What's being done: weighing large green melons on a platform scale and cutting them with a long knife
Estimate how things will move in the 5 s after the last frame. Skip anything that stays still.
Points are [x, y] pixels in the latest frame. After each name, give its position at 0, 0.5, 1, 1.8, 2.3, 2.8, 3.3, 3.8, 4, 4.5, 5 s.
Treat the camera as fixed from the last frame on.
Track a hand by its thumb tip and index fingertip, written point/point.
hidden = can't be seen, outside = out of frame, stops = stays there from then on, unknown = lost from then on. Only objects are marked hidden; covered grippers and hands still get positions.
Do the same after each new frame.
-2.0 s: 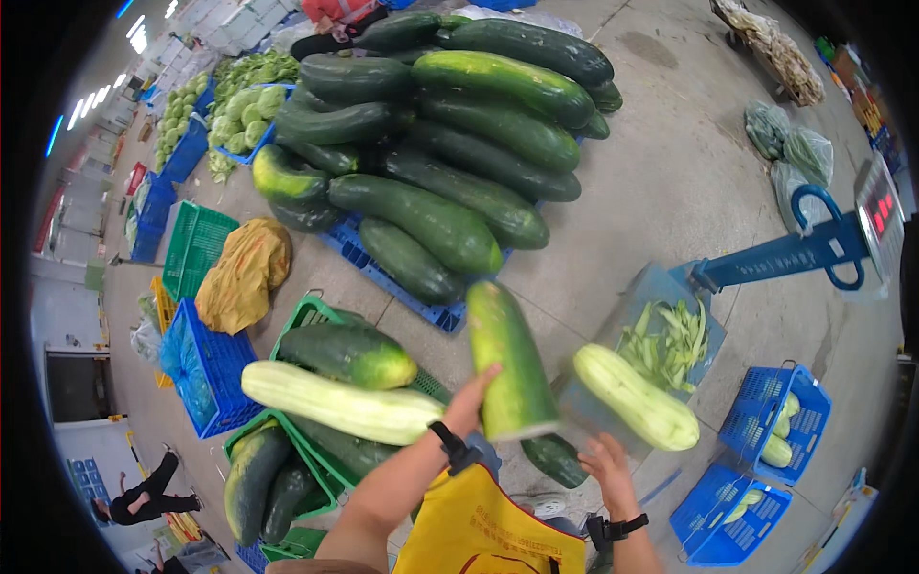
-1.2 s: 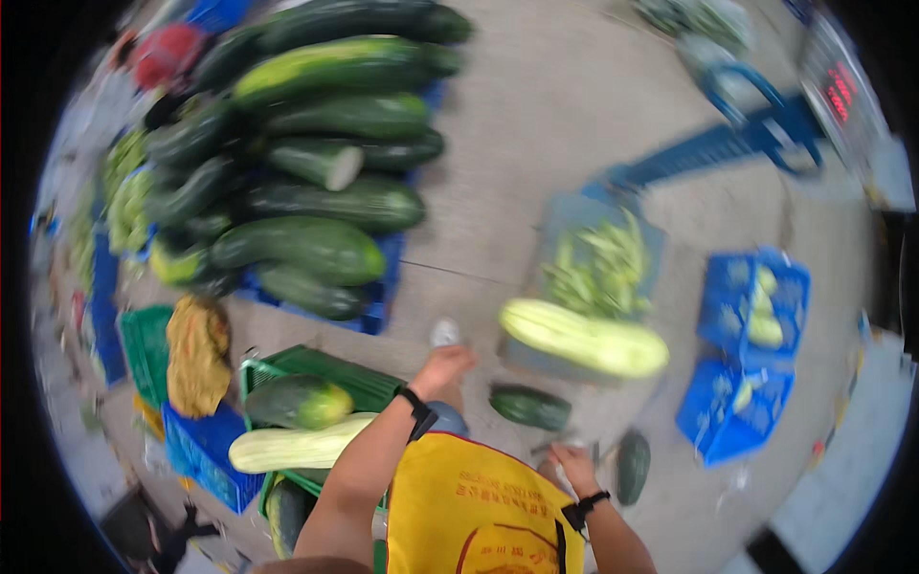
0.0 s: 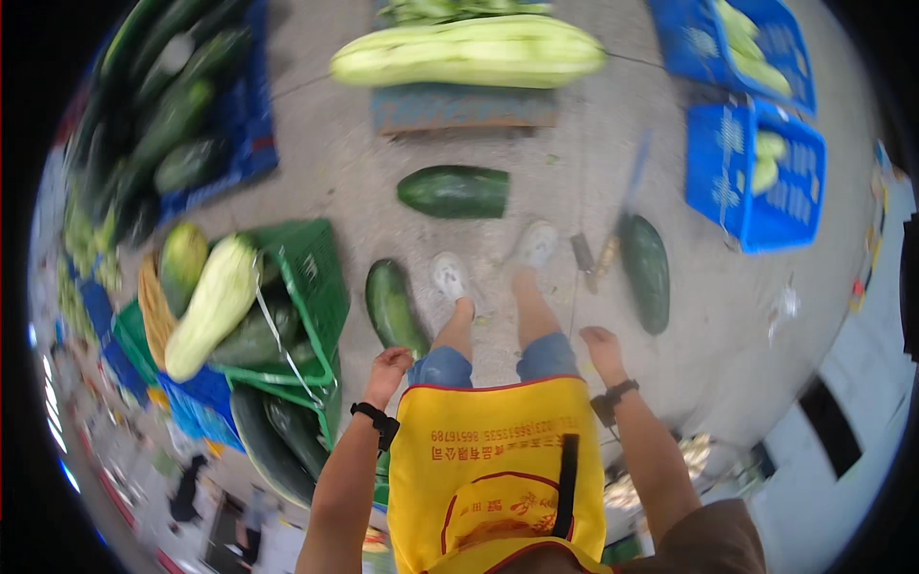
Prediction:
left hand: [407, 358]/[408, 355] [527, 465]/[534, 458] [623, 499]/[624, 490] [555, 514]/[554, 508] [541, 523]/[537, 521] [502, 525]/[498, 524] [481, 511]/[480, 507] [469, 482]/[466, 475] [469, 490]/[469, 483] [492, 526]/[493, 517] [476, 535]/[476, 522]
right hand: [583, 333]/[583, 331] [636, 340]/[636, 339] [637, 317]/[638, 311] [647, 393]/[646, 383] [592, 435]/[589, 429] [626, 465]/[626, 467] [613, 484]/[608, 484] [600, 487]/[600, 482] [606, 488]/[606, 483] [636, 445]/[631, 447] [630, 491]/[629, 489]

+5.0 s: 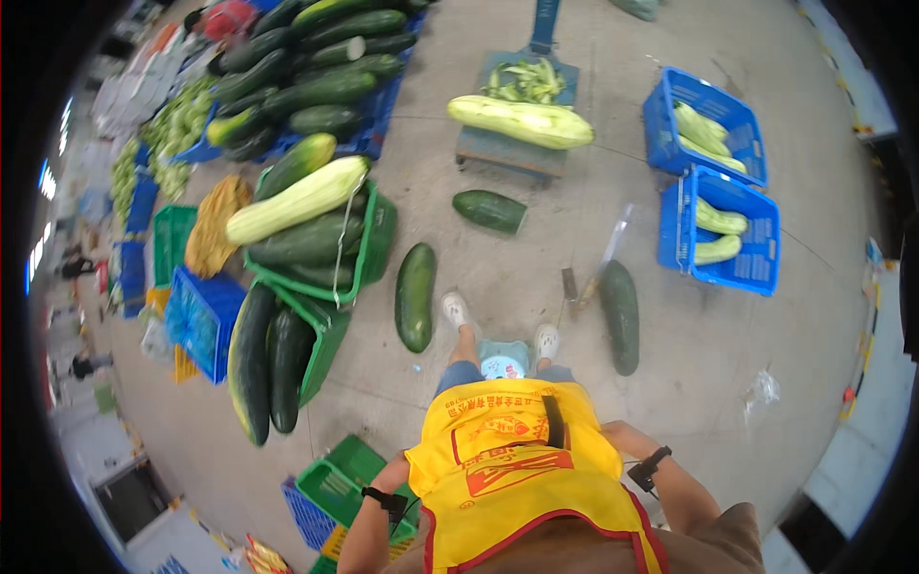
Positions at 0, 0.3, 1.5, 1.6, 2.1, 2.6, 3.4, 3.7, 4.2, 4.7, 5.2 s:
dark green cut melon half: [490, 211] [490, 211] [494, 209] [493, 203] [529, 85] [539, 73] [535, 63] [535, 63] [535, 63] [533, 76] [537, 52]
left hand: [424, 459]/[428, 451] [407, 419]/[406, 421] [458, 199]/[457, 208] [456, 195]/[456, 203] [485, 98]/[480, 104] [502, 74]/[489, 84] [568, 163]/[561, 166] [546, 133]/[540, 135] [518, 99]/[513, 107] [495, 69]/[489, 78] [503, 55]/[499, 60]
right hand: [594, 431]/[593, 438] [596, 418]/[595, 427] [529, 213]/[517, 218] [532, 210]/[520, 215] [586, 102]/[572, 116] [574, 83]/[563, 106] [642, 223]/[648, 234] [636, 192]/[642, 204] [625, 144]/[626, 155] [577, 81]/[569, 108] [601, 70]/[586, 79]

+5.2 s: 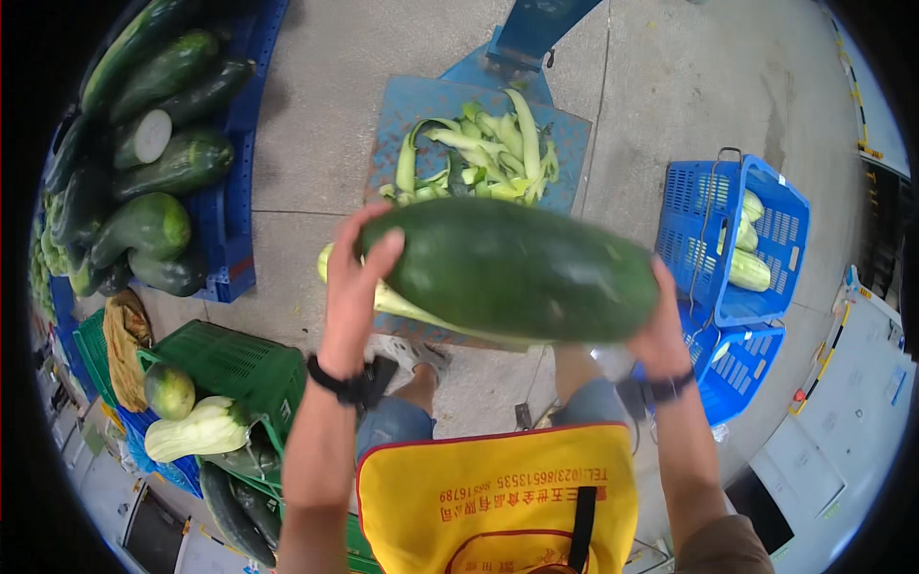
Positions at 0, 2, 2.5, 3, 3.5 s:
dark green cut melon half: [507, 271] [427, 488] [443, 498] [451, 497] [451, 499]
left hand: [395, 232]/[390, 208] [424, 499]/[414, 465] [430, 485]/[432, 475] [453, 479]/[456, 473] [441, 484]/[433, 482]
right hand: [657, 261]/[610, 256] [435, 457]/[432, 461] [460, 477]/[455, 471] outside [535, 428]/[539, 423]

